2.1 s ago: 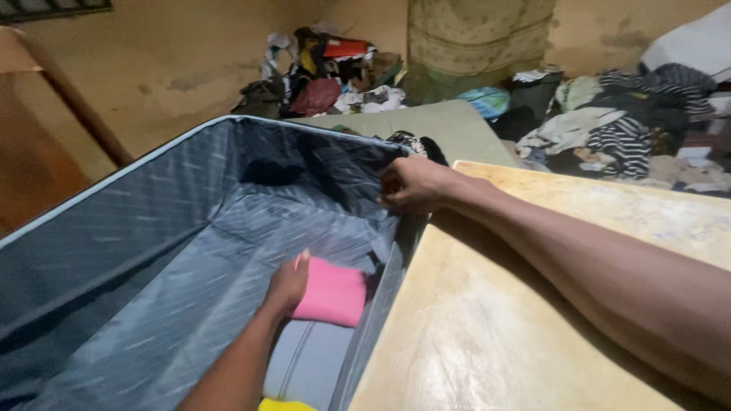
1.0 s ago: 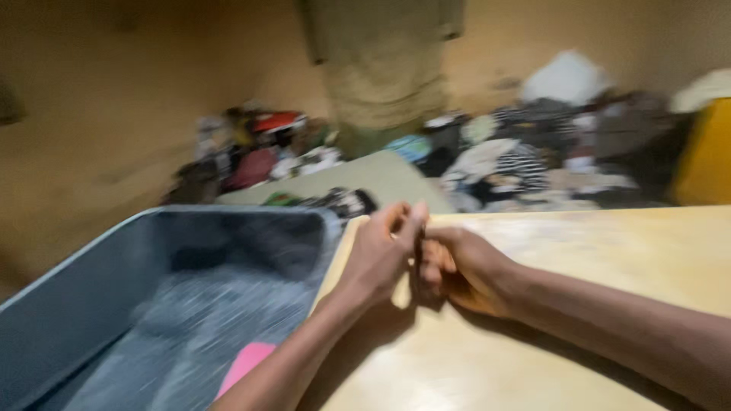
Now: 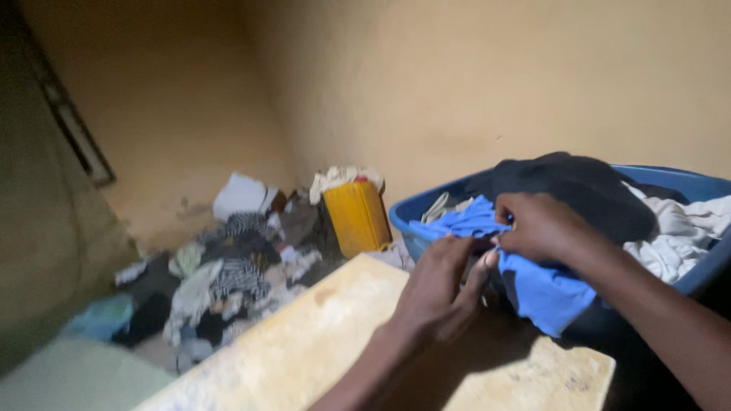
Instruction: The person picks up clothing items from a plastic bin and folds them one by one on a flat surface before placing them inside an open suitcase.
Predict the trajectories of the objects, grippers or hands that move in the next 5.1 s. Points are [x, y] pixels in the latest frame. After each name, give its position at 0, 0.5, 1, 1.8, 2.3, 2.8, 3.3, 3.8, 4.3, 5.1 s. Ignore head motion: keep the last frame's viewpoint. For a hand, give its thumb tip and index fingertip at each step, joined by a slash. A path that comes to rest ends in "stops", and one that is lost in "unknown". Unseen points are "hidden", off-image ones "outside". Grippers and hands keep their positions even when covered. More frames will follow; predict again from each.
dark navy trousers: [565, 194] [552, 209] [588, 209] [272, 366] outside outside outside outside outside outside
left hand: [489, 259]/[486, 247] [475, 265]/[473, 257] [402, 243]/[435, 264] [127, 386]/[150, 377] outside/[112, 405] outside outside [92, 406]/[123, 410] outside outside
right hand: [495, 239]/[501, 220] [512, 220]/[536, 188] [517, 201]/[534, 188] [242, 364]/[249, 351] [197, 341]/[188, 356] [246, 285]/[234, 301] [176, 401]/[170, 400] [231, 315]/[208, 332] [340, 267]/[353, 264] [301, 226]/[297, 232]

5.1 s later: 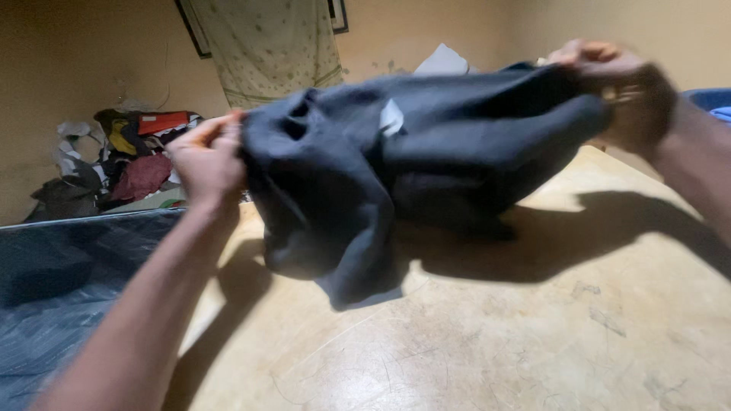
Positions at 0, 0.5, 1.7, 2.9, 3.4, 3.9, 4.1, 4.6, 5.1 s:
dark navy trousers: [411, 166] [452, 272] [447, 249] [437, 258] [434, 257] [429, 242] [433, 240] [436, 256] [445, 247]
left hand: [241, 118]/[248, 113] [349, 187]/[333, 197] [365, 208]/[360, 214] [354, 148]/[342, 147] [330, 176]/[322, 162] [279, 159]/[303, 160] [294, 162]/[295, 165] [333, 163]/[319, 180] [347, 205]/[338, 235]
right hand: [567, 78]/[558, 84] [481, 190]/[467, 190] [492, 136]/[477, 133] [459, 135]/[452, 141] [471, 165]/[463, 142] [528, 146]/[501, 130] [518, 136]/[504, 137] [452, 223]/[428, 185] [534, 171]/[517, 165]

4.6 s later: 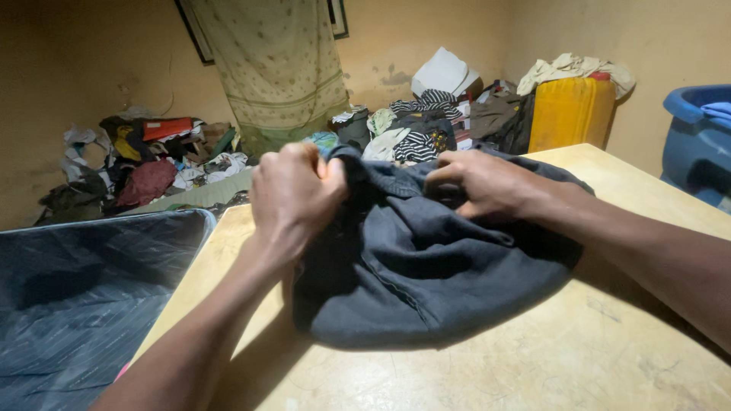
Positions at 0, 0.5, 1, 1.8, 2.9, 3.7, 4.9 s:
dark navy trousers: [432, 251] [440, 242] [450, 230] [399, 113] [419, 180] [378, 207] [394, 212]
left hand: [331, 162]/[317, 178] [345, 203]/[337, 232] [319, 184]/[308, 188] [294, 174]/[303, 161] [275, 207]/[287, 203] [453, 198]/[458, 197] [433, 263]/[407, 255]
right hand: [448, 219]/[424, 183] [524, 167]/[509, 161] [544, 116]/[529, 104] [571, 69]/[544, 60] [548, 131]/[529, 131] [472, 202]/[446, 176] [486, 188]/[459, 183]

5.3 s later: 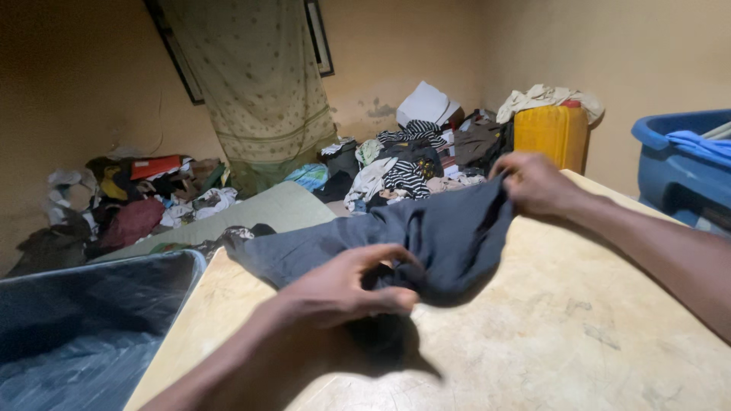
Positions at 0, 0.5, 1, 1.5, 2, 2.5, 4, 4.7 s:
dark navy trousers: [394, 240] [412, 197] [393, 188] [396, 192] [418, 231] [416, 272] [409, 303] [415, 302]
left hand: [412, 300]/[408, 262] [275, 211]/[279, 193] [226, 218]/[234, 197] [234, 219]/[243, 208] [185, 205]/[208, 221] [196, 273]/[198, 283] [273, 277]/[259, 286] [296, 242]/[271, 237]
right hand: [503, 184]/[494, 180] [566, 150]/[554, 137] [560, 134]/[551, 128] [553, 138]/[543, 136] [577, 164]/[577, 172] [559, 192]/[562, 190] [520, 215]/[528, 213] [471, 214]/[468, 181]

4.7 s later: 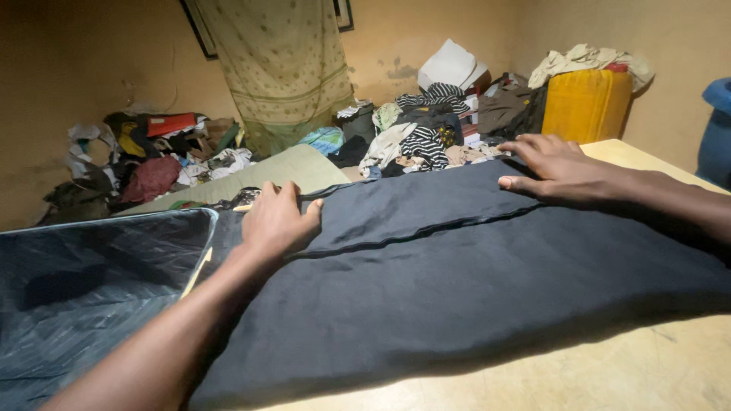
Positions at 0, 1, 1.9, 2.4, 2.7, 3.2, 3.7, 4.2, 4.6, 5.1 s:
dark navy trousers: [440, 274] [441, 290] [431, 278] [447, 288] [447, 281] [445, 231] [455, 233] [442, 227] [439, 224] [455, 223]
left hand: [318, 206]/[291, 199] [282, 233]/[273, 222] [212, 250]/[213, 246] [252, 314]/[209, 356] [345, 301]/[328, 282] [358, 245]/[354, 214] [346, 255]/[347, 215] [272, 249]/[237, 243] [231, 234]/[241, 245] [324, 187]/[315, 200]
right hand: [507, 185]/[505, 148] [512, 164]/[492, 145] [589, 109]/[578, 110] [664, 210]/[664, 228] [542, 212]/[566, 200] [543, 167]/[555, 159] [420, 217]/[416, 186] [340, 278]/[342, 221] [325, 280]/[315, 224] [337, 202]/[324, 210]

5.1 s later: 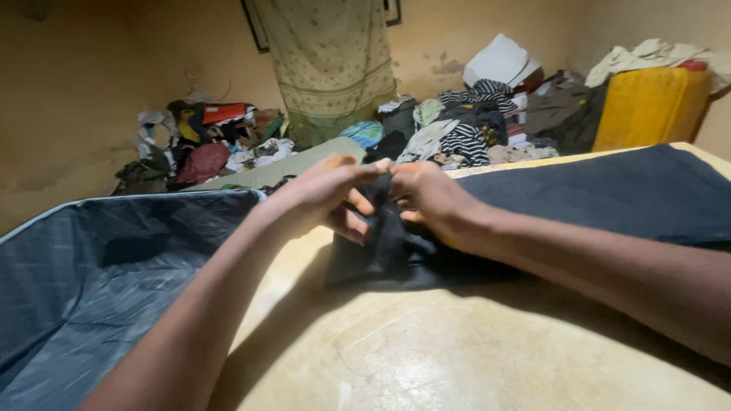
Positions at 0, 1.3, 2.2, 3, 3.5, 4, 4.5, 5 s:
dark navy trousers: [503, 211] [525, 225] [543, 230] [552, 221] [556, 214] [561, 230] [570, 233] [497, 208]
left hand: [376, 168]/[365, 181] [396, 173]/[416, 184] [480, 261]/[486, 206] [403, 232]/[437, 183] [454, 195]/[473, 172] [543, 137]/[519, 155] [528, 179]/[501, 184] [447, 193]/[432, 192]
right hand: [386, 183]/[373, 191] [446, 220]/[430, 211] [510, 243]/[474, 192] [520, 226]/[504, 189] [519, 248]/[497, 229] [554, 156]/[531, 176] [578, 214]/[572, 183] [550, 251]/[516, 219]

